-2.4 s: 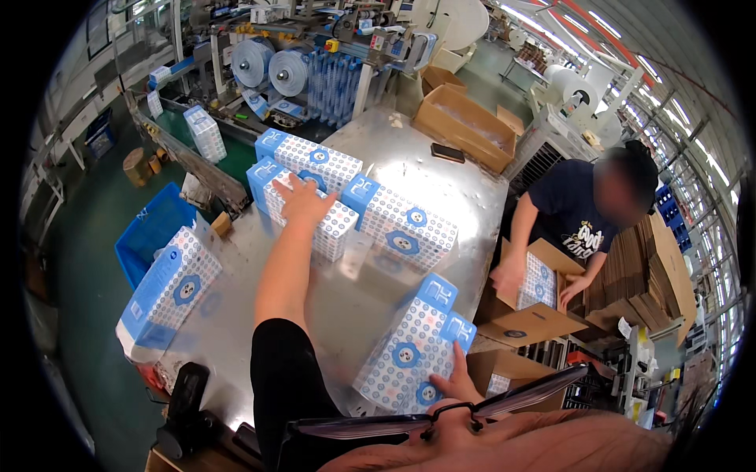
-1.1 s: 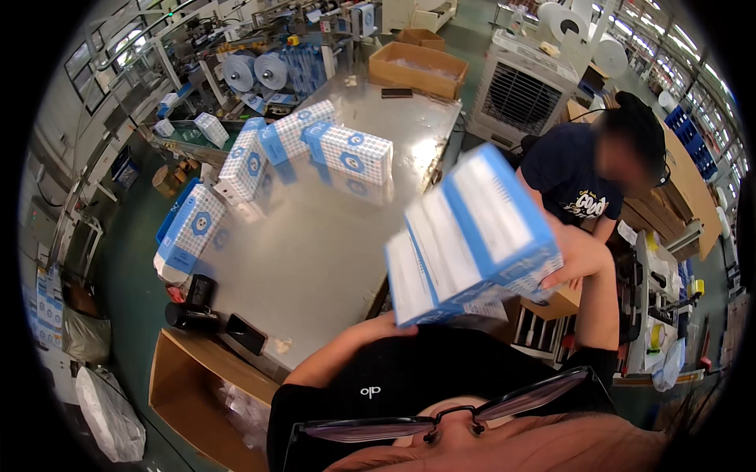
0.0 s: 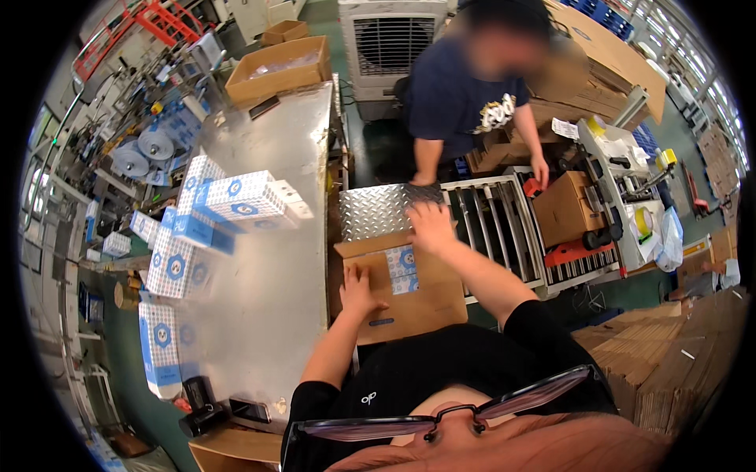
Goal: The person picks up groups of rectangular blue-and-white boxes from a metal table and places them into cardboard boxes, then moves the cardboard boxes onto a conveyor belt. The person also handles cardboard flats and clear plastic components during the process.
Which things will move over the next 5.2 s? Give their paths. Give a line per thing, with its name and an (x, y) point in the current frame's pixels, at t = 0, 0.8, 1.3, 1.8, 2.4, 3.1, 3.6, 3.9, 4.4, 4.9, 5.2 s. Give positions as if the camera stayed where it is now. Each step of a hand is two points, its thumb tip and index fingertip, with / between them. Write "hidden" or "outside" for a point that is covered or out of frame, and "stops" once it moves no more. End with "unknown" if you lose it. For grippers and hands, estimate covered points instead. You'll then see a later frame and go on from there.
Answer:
brown cardboard carton: (402, 287) (536, 212) (584, 198) (643, 225) (643, 225) hidden hidden hidden hidden hidden hidden
brown cardboard carton: hidden hidden hidden hidden hidden (523, 314) (486, 304) (483, 305) (485, 295) (489, 290) (467, 286)
left hand: (385, 306)/(365, 270) (484, 270)/(465, 238) (536, 236)/(527, 204) (463, 286)/(457, 275) (442, 295)/(442, 279) (389, 304)/(384, 300) (380, 306)/(371, 301) (386, 313)/(381, 308) (408, 350)/(391, 323) (456, 325)/(458, 285) (436, 317)/(425, 290)
right hand: (410, 248)/(409, 234) (506, 239)/(512, 216) (556, 213)/(561, 202) (657, 292)/(672, 286) unknown

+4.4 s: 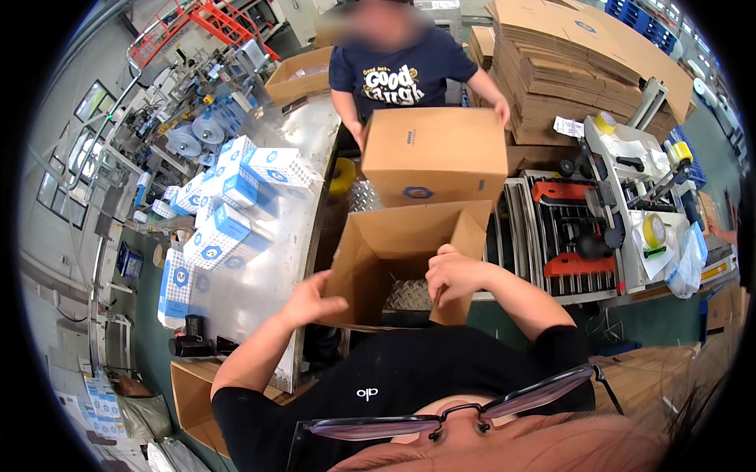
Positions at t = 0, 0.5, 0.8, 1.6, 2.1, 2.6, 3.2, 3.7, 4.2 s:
brown cardboard carton: (408, 265) (425, 267) (416, 265) (403, 265) (363, 263) (371, 259) (350, 259) (355, 243) (355, 243)
three blue-and-white tissue packs: hidden hidden hidden hidden (215, 239) (215, 239) (209, 241) (230, 223) (233, 220)
left hand: (337, 304)/(334, 280) (403, 302)/(409, 263) (388, 291)/(382, 264) (325, 243)/(345, 246) (308, 246)/(310, 240) (312, 258)/(311, 264) (238, 248)/(222, 227) (218, 206)/(207, 199) (218, 210)/(201, 209)
right hand: (441, 308)/(436, 302) (467, 224)/(466, 202) (469, 264)/(473, 244) (471, 273)/(474, 264) (398, 251)/(407, 222) (381, 323)/(371, 306) (337, 277)/(335, 263) (298, 274)/(296, 264) (275, 280)/(278, 272)

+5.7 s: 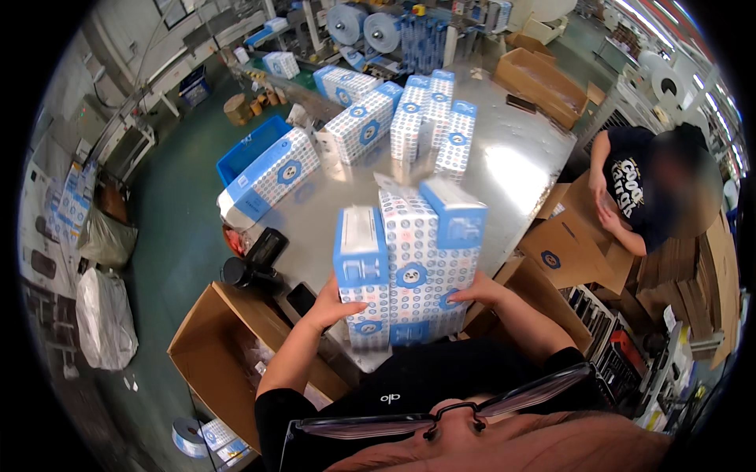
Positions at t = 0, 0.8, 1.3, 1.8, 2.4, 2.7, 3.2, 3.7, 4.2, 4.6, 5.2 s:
three blue-and-white tissue packs: (408, 265) (524, 324) (524, 317) stops
three blue-and-white tissue packs: hidden hidden hidden hidden hidden hidden (392, 154) (392, 154) (392, 154) (401, 150) (406, 177)
small clear plastic piece: hidden hidden hidden hidden (306, 396) (307, 391) (272, 378) (402, 318) hidden hidden hidden
small clear plastic piece: hidden hidden hidden (343, 328) (358, 312) (416, 264) (436, 269) (514, 312) hidden hidden hidden
left hand: (365, 303)/(363, 273) (394, 311)/(387, 299) (264, 375)/(259, 374) (314, 374)/(308, 373) (307, 388)/(308, 388) (309, 383)/(309, 383) (270, 383)/(270, 382) (394, 318)/(398, 313) (538, 299)/(525, 287) (406, 164)/(407, 154) (391, 159)/(386, 138)
right hand: (450, 301)/(441, 268) (551, 313)/(558, 297) (510, 340)/(524, 301) (451, 295)/(448, 277) (368, 338)/(349, 330) (392, 320)/(378, 295) (439, 289)/(433, 285) (522, 325)/(524, 315) (502, 356)/(504, 343) (512, 345)/(512, 337) (477, 276)/(474, 270)

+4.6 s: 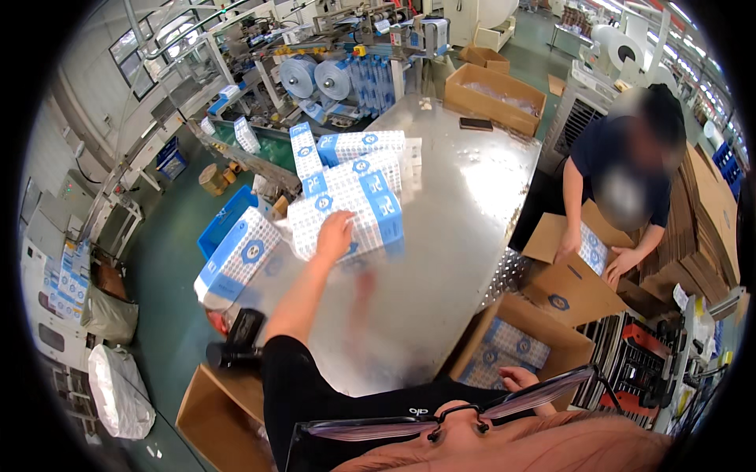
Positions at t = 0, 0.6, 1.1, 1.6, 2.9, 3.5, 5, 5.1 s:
brown cardboard carton: (520, 354) (520, 354) (520, 354) (520, 354) (532, 368) (531, 358) (682, 407) (682, 407)
three blue-and-white tissue packs: (348, 212) (363, 236) (388, 342) (420, 281) (530, 370) hidden hidden hidden
left hand: (355, 227)/(354, 216) (342, 223)/(337, 200) (346, 342)/(346, 336) (380, 363)/(375, 324) (480, 400)/(496, 361) (484, 370)/(477, 341) (550, 387)/(552, 373) (549, 385)/(551, 372)
right hand: (502, 382)/(501, 374) (446, 326)/(444, 319) (421, 346)/(425, 332) (476, 352)/(467, 312) (563, 362)/(572, 354) (527, 390)/(542, 365) unknown

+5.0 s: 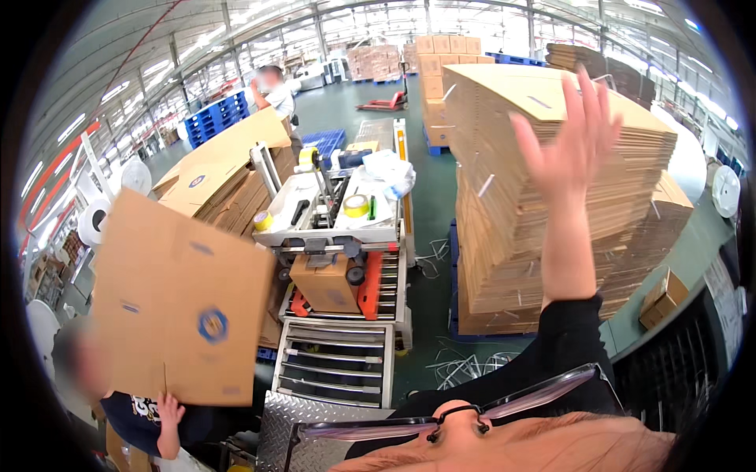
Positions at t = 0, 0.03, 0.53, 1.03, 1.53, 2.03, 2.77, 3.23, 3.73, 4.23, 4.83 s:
brown cardboard carton: (549, 92) (549, 92) (603, 109) (638, 122) (328, 386) (337, 433) (344, 408) (331, 458) (331, 430) (340, 458) (334, 446)
left hand: (376, 401)/(364, 397) (374, 403)/(362, 400) (360, 434)/(348, 427) (343, 467)/(334, 463) outside outside (371, 437)/(350, 434) outside outside outside unknown
right hand: (514, 115)/(553, 80) (518, 91)/(562, 53) (541, 132)/(549, 118) (588, 107)/(613, 119) (375, 226)/(394, 244) (340, 408)/(325, 404) (318, 363)/(303, 358) (368, 399)/(362, 386) (394, 421)/(366, 432) (418, 440)/(401, 448) outside

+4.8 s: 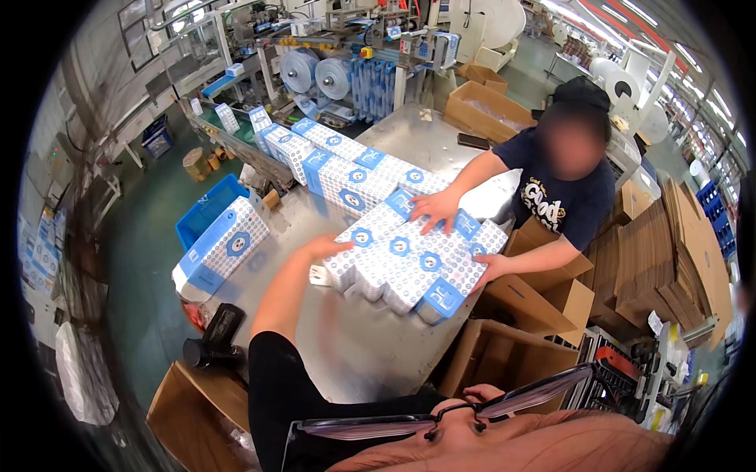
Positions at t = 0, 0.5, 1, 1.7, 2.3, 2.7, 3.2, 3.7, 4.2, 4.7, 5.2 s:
three blue-and-white tissue packs: (360, 236) (378, 217) (380, 234) (389, 295) (362, 352) (499, 309) (526, 377) (504, 356) (494, 372) stops
small clear plastic piece: hidden hidden hidden hidden hidden hidden hidden hidden hidden (272, 422) (259, 462)
left hand: (353, 243)/(347, 238) (380, 177)/(362, 173) (389, 230)/(383, 218) (352, 332)/(334, 290) (320, 366)/(321, 346) (439, 392)/(439, 358) (438, 377)/(433, 363) (354, 409)/(345, 401) (283, 441)/(272, 441) (288, 434)/(284, 432) (253, 462)/(248, 458)
right hand: (462, 399)/(461, 391) (458, 382)/(455, 379) (479, 391)/(480, 383) (412, 324)/(425, 305) (407, 364)/(401, 325) (548, 377)/(563, 310) (529, 363)/(541, 339) (488, 381)/(487, 348) (495, 408)/(492, 388) (482, 396)/(485, 385) (471, 410)/(469, 398)

